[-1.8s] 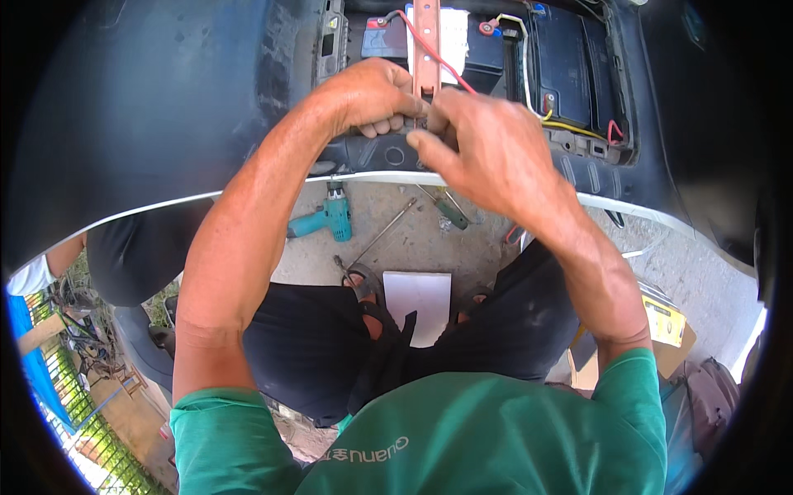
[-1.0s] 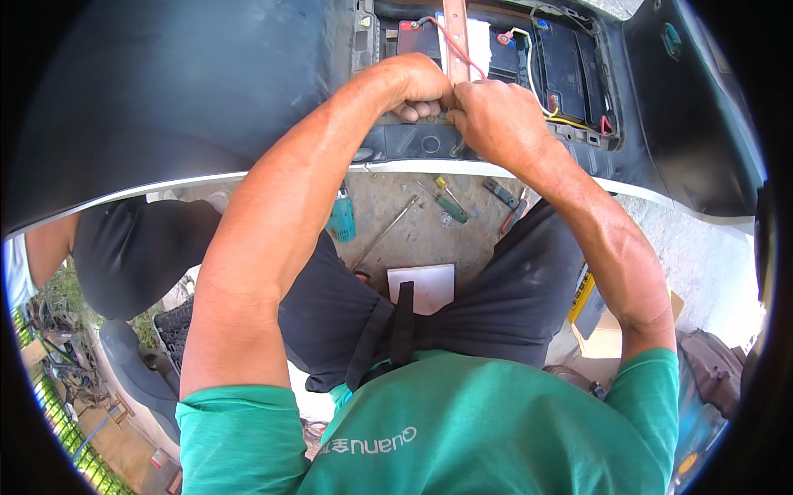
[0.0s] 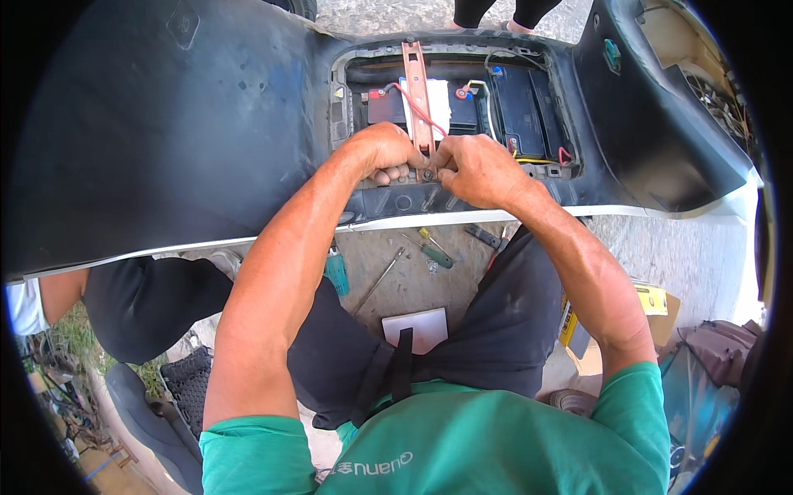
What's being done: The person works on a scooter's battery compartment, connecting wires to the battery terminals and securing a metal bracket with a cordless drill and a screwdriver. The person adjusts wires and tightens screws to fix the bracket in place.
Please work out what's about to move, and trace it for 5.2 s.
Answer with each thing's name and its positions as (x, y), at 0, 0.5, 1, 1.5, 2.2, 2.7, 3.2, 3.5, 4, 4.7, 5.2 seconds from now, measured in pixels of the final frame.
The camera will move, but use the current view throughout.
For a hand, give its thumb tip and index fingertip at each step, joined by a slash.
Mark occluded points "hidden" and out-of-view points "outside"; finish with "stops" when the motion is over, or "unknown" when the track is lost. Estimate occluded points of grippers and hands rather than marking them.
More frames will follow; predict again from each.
left hand: (424, 167)/(413, 169) (424, 166)/(413, 167) (423, 169)/(413, 168) (421, 167)/(409, 166) (422, 165)/(412, 164) (423, 163)/(412, 163) (423, 165)/(414, 165) (422, 164)/(414, 165) (420, 162)/(413, 165) (418, 161)/(405, 164) (414, 163)/(397, 164)
right hand: (447, 174)/(446, 171) (452, 176)/(450, 173) (435, 181)/(436, 173) (425, 178)/(438, 168) (432, 177)/(439, 166) (433, 172)/(437, 161) (430, 171)/(437, 161) (431, 172)/(435, 162) (424, 171)/(433, 160) (426, 180)/(429, 176) (421, 179)/(427, 174)

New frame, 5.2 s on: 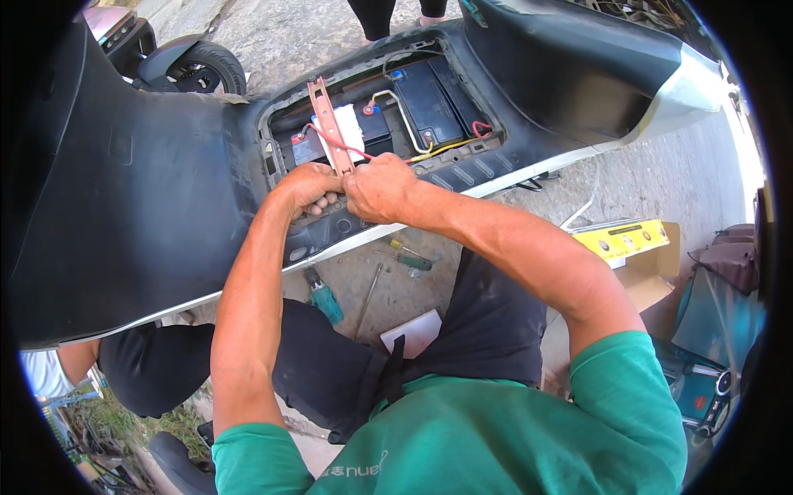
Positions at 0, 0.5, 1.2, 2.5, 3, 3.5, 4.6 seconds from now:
orange metal bracket with cross tab: hidden hidden hidden hidden hidden (583, 305) (448, 187)
left hand: (351, 185)/(337, 190) (342, 183)/(335, 186) (325, 180)/(322, 184) (341, 137)/(330, 117) (330, 136)/(323, 117) (328, 136)/(321, 117) (428, 198)/(428, 189)
right hand: (357, 197)/(365, 191) (353, 196)/(355, 191) (338, 200)/(341, 191) (592, 279)/(590, 279) (540, 283)/(544, 278) (580, 296)/(572, 286) (475, 185)/(467, 177)

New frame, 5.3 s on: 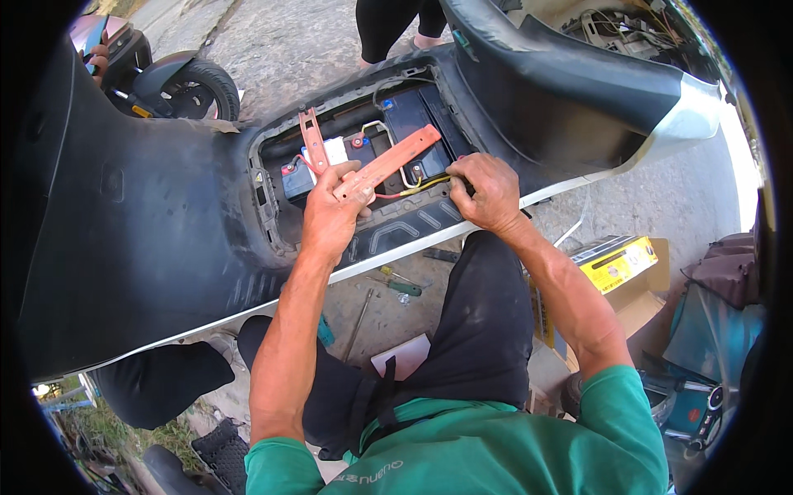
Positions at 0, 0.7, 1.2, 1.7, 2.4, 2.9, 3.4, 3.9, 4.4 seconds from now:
orange metal bracket with cross tab: (387, 163) (408, 144) (403, 134) (406, 141) (360, 247) (433, 302) (423, 337) (409, 312) (404, 294)
left hand: (370, 188)/(361, 169) (379, 176)/(367, 145) (368, 157)/(358, 146) (376, 172)/(361, 155) (302, 300)/(311, 304) (396, 295)/(403, 303) (439, 269)/(443, 258) (423, 300)/(422, 289) (426, 316)/(424, 303)
right hand: (457, 179)/(457, 172) (459, 182)/(459, 173) (462, 182)/(460, 174) (461, 180)/(460, 174) (457, 180)/(458, 175) (423, 316)/(416, 280) (411, 360)/(409, 309) (404, 333)/(400, 293) (401, 314)/(399, 276)

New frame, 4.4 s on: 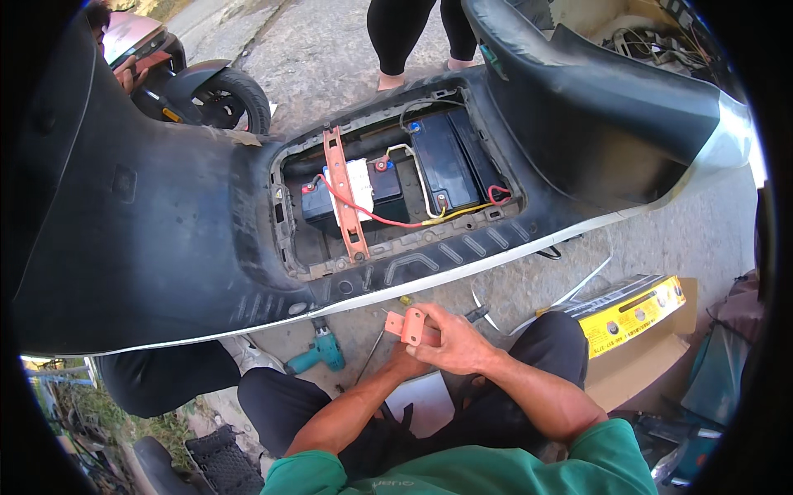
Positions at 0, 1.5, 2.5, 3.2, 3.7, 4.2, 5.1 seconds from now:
teal cordless drill: (322, 350) (322, 350) (322, 350) (322, 350) (322, 350) (321, 343) (209, 273)
orange metal bracket with cross tab: (419, 329) (472, 243) (475, 241) (479, 239) (488, 242) (478, 243) (419, 361)
left hand: (442, 351)/(441, 337) (330, 221)/(317, 170) (345, 190)/(336, 163) (377, 339)/(371, 334) (340, 356)/(336, 351) (317, 368)/(306, 350) (253, 288)/(274, 259)
right hand: (412, 350)/(415, 309) (447, 255)/(454, 231) (449, 255)/(454, 229) (450, 252)/(455, 226) (457, 256)/(461, 226) (453, 254)/(458, 229) (393, 327)/(375, 300)

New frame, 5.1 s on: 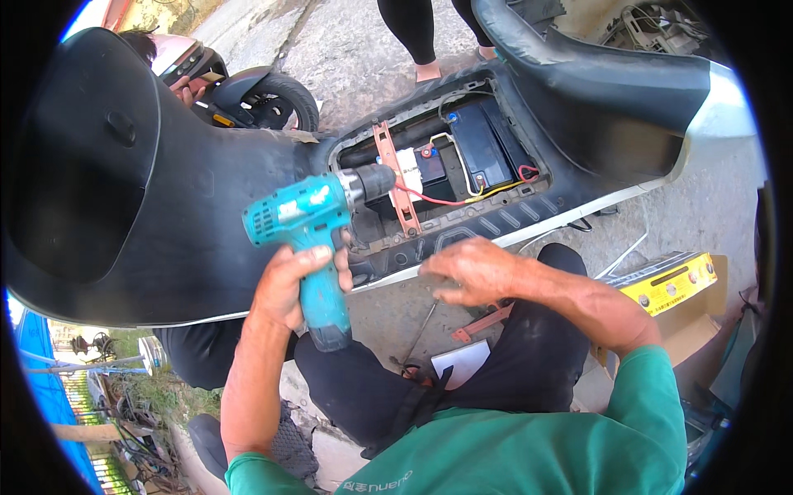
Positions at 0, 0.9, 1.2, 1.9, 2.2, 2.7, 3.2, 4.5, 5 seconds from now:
teal cordless drill: (310, 229) (318, 116) (315, 127) (317, 109) (316, 109) (320, 106) (289, 142) (403, 327) (401, 316)
left hand: (330, 252)/(345, 230) (337, 124)/(340, 126) (335, 128)/(338, 130) (336, 119)/(338, 124) (337, 119)/(339, 124) (341, 118)/(340, 122) (349, 101)/(347, 110) (389, 358)/(402, 316) (395, 330)/(399, 299)
right hand: (445, 291)/(430, 268) (405, 178)/(407, 167) (408, 193)/(405, 163) (409, 192)/(407, 165) (409, 194)/(406, 166) (409, 194)/(406, 165) (407, 201)/(407, 174) (408, 194)/(408, 172) (434, 285)/(426, 272)

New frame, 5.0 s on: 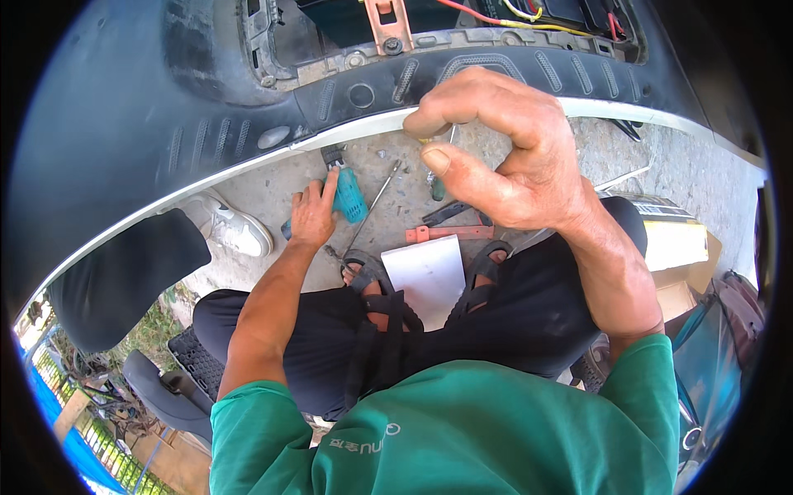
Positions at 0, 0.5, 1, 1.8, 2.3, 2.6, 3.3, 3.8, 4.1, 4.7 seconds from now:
teal cordless drill: (341, 198) (324, 193) (324, 193) (324, 193) (339, 197) (343, 191) hidden hidden hidden hidden
small metal screw: hidden hidden (398, 180) (394, 198) hidden hidden hidden hidden hidden hidden
left hand: (329, 212)/(335, 169) (399, 176)/(410, 159) (395, 179)/(395, 175) (378, 197)/(374, 190) (336, 209)/(325, 163) (341, 213)/(328, 164) unknown
right hand: (435, 157)/(420, 126) (423, 152)/(417, 134) (441, 179)/(428, 153) (409, 207)/(401, 190) (403, 195)/(390, 196) (406, 168)/(402, 163) outside stops

